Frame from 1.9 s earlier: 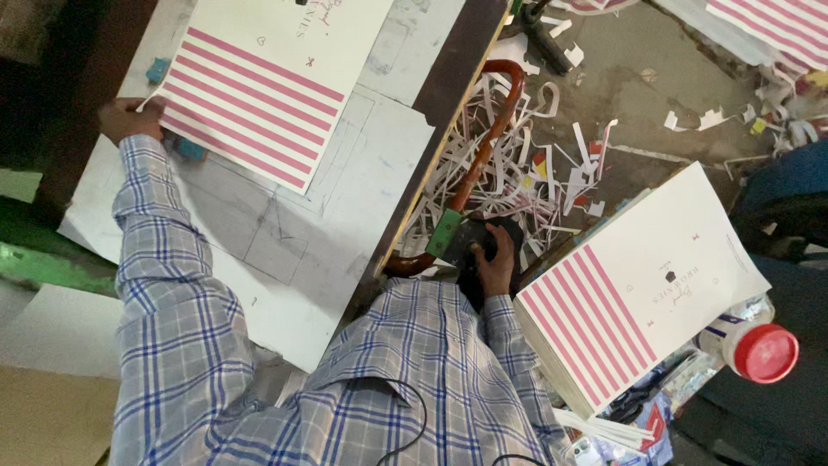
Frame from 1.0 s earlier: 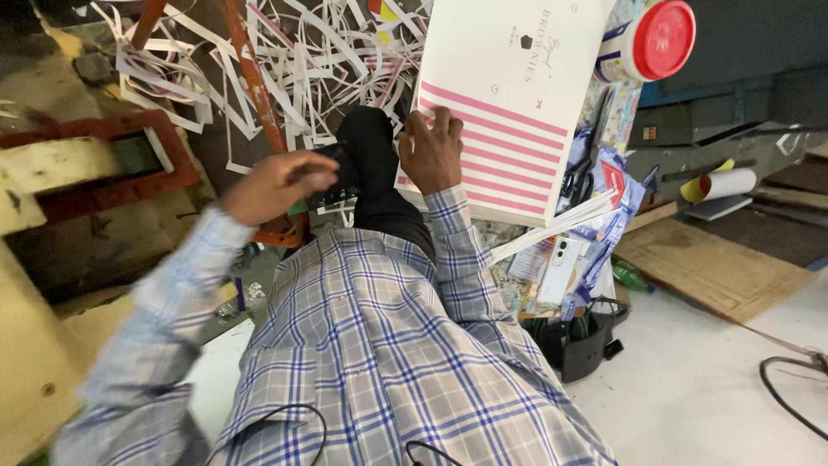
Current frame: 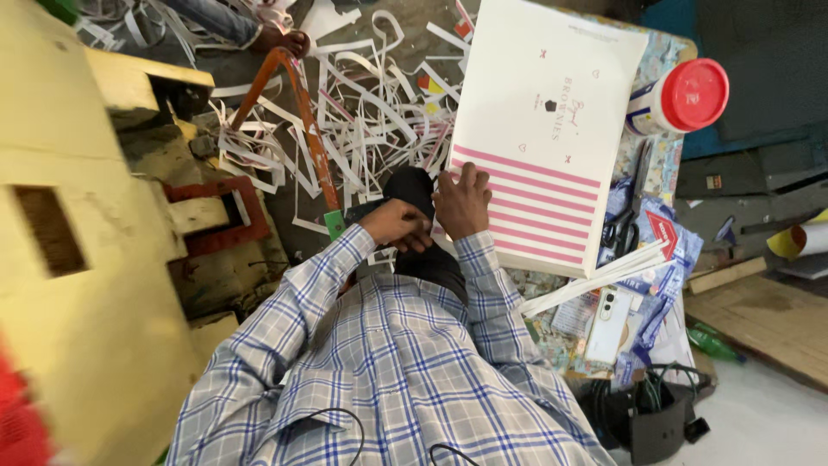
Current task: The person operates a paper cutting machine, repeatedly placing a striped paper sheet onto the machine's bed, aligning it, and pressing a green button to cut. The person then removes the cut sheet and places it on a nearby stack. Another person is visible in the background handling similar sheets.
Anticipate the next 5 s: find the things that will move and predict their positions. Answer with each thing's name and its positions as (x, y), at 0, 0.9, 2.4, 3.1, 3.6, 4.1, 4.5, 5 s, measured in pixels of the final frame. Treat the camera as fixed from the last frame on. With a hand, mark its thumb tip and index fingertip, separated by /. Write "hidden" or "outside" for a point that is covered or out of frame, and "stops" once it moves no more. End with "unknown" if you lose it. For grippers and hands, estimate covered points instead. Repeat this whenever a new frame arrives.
pink-striped paper sheet: (541, 133) (245, 116) (19, 225) hidden hidden hidden (110, 313) hidden
pink-striped paper sheet: hidden (517, 148) (517, 148) (517, 148) (517, 148) (517, 148) (510, 161) (118, 166)
left hand: (425, 222)/(431, 226) (71, 235)/(79, 210) outside (309, 258)/(320, 248) (362, 233)/(370, 230) (400, 225)/(408, 225) (414, 205)/(418, 208) outside
right hand: (436, 197)/(443, 180) (375, 217)/(377, 198) (353, 209)/(348, 187) (422, 190)/(425, 179) (414, 190)/(425, 178) (428, 199)/(434, 184) (437, 203)/(448, 184) (357, 240)/(357, 221)

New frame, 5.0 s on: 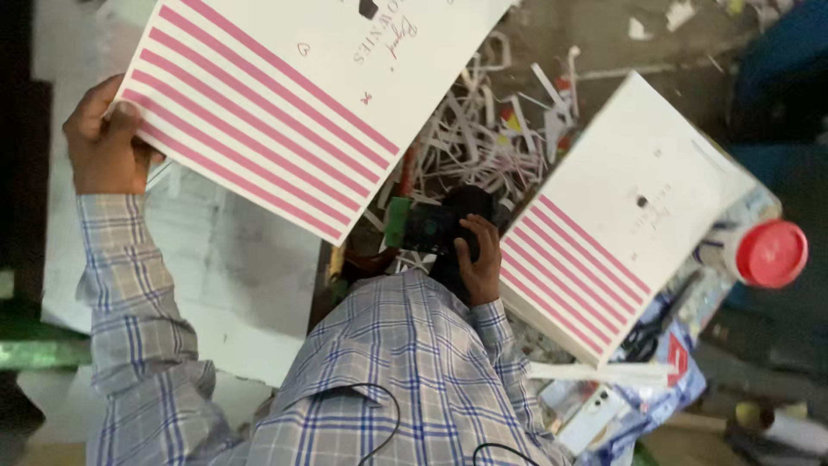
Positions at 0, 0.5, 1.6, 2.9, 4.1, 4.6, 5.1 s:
pink-striped paper sheet: (310, 78) (205, 80) hidden hidden hidden hidden hidden
pink-striped paper sheet: (621, 220) (621, 220) (621, 220) (635, 225) (214, 82) (176, 102) hidden
left hand: (136, 105)/(138, 84) (111, 156)/(98, 150) (378, 230)/(385, 220) (533, 259)/(532, 262) (107, 135)/(99, 126) (107, 116)/(104, 115) unknown
right hand: (459, 240)/(468, 222) (441, 229)/(454, 202) (530, 228)/(541, 218) (548, 229)/(570, 211) (442, 214)/(456, 190) (502, 211)/(518, 199) (536, 228)/(552, 215)

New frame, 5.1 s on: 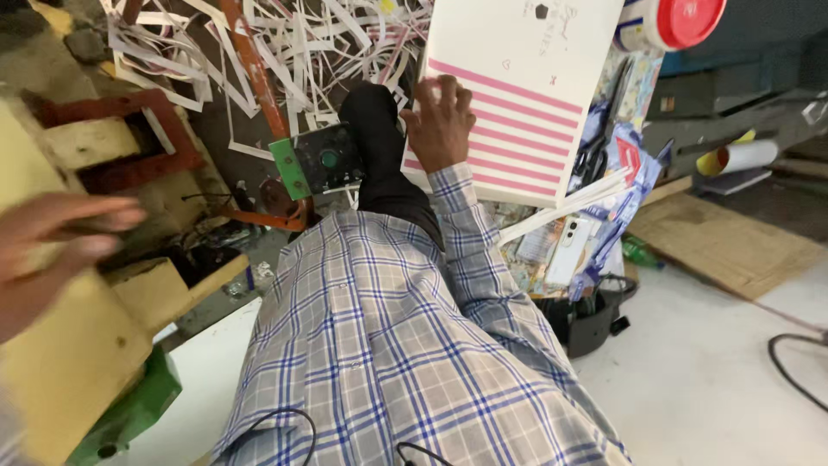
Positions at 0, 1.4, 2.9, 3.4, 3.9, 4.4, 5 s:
pink-striped paper sheet: (517, 78) (516, 80) outside stops
pink-striped paper sheet: hidden hidden (507, 79) (507, 79) (507, 79) (507, 79) (458, 52)
right hand: (413, 114)/(420, 90) (410, 118)/(423, 88) (376, 119)/(391, 101) (401, 116)/(414, 89) (412, 114)/(413, 98) (409, 120)/(418, 104) (430, 128)/(433, 108)

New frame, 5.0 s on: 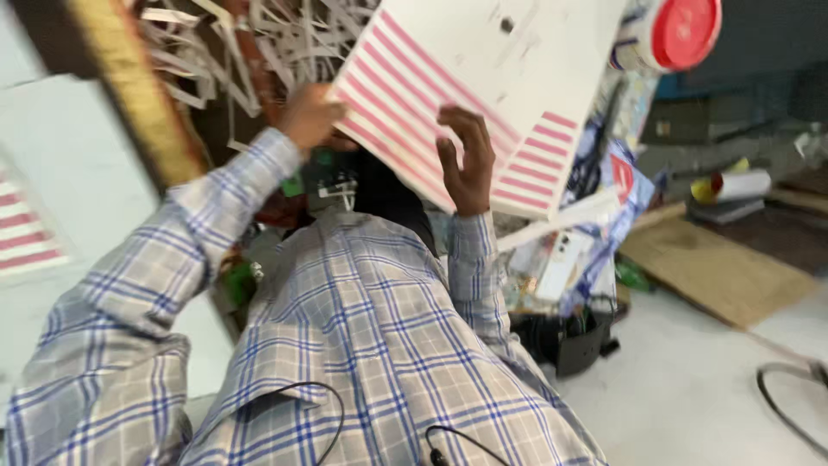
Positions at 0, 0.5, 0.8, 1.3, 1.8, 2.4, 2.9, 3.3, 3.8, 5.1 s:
pink-striped paper sheet: (472, 71) outside outside outside outside outside outside outside hidden hidden
pink-striped paper sheet: (537, 166) (537, 166) (537, 166) (537, 166) (537, 166) (537, 166) (537, 166) (494, 78) (24, 39) hidden
left hand: (352, 109)/(361, 102) outside outside unknown
right hand: (439, 140)/(443, 122) (318, 161)/(325, 129) (316, 159)/(315, 122) (374, 110)/(369, 95) (417, 118)/(424, 98) (419, 127)/(422, 107) (408, 131)/(420, 110) (458, 117)/(467, 93) (355, 153)/(356, 134) (406, 112)/(406, 92)

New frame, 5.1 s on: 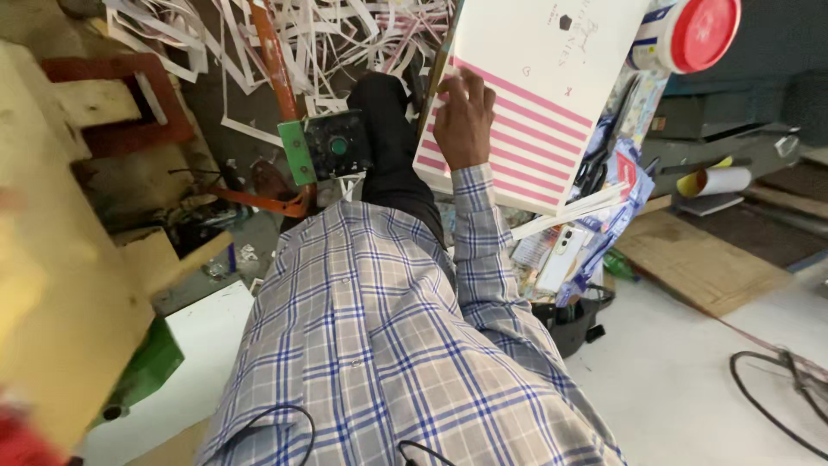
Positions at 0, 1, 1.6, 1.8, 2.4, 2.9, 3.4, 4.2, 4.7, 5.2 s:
pink-striped paper sheet: (533, 80) (533, 80) (423, 35) outside outside outside stops
pink-striped paper sheet: hidden hidden (524, 80) (524, 80) (524, 80) (524, 80) (524, 80) (524, 80) (531, 80) (218, 22)
left hand: (88, 214)/(96, 181) (392, 150)/(399, 146) outside outside outside unknown
right hand: (442, 103)/(445, 82) (447, 115)/(448, 97) (461, 129)/(466, 112) (411, 142)/(415, 116) (325, 149)/(323, 108) (403, 106)/(417, 86) (426, 110)/(441, 96) (434, 105)/(435, 95) (516, 113)/(528, 89) (426, 145)/(428, 130)

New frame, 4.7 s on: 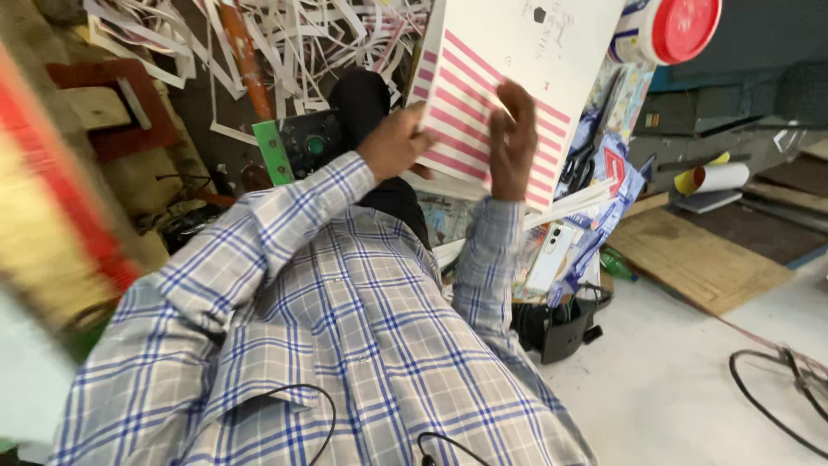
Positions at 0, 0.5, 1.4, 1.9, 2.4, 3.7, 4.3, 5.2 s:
pink-striped paper sheet: (511, 78) (184, 27) outside outside outside outside outside hidden
pink-striped paper sheet: hidden (497, 80) (497, 80) (497, 80) (497, 80) (497, 80) (469, 66) outside
left hand: (431, 133)/(440, 114) outside outside unknown
right hand: (497, 110)/(509, 86) (407, 145)/(409, 130) (312, 154)/(310, 118) (377, 132)/(386, 108) (410, 117)/(418, 105) (404, 124)/(417, 112) (445, 120)/(447, 98) (277, 170)/(275, 134)

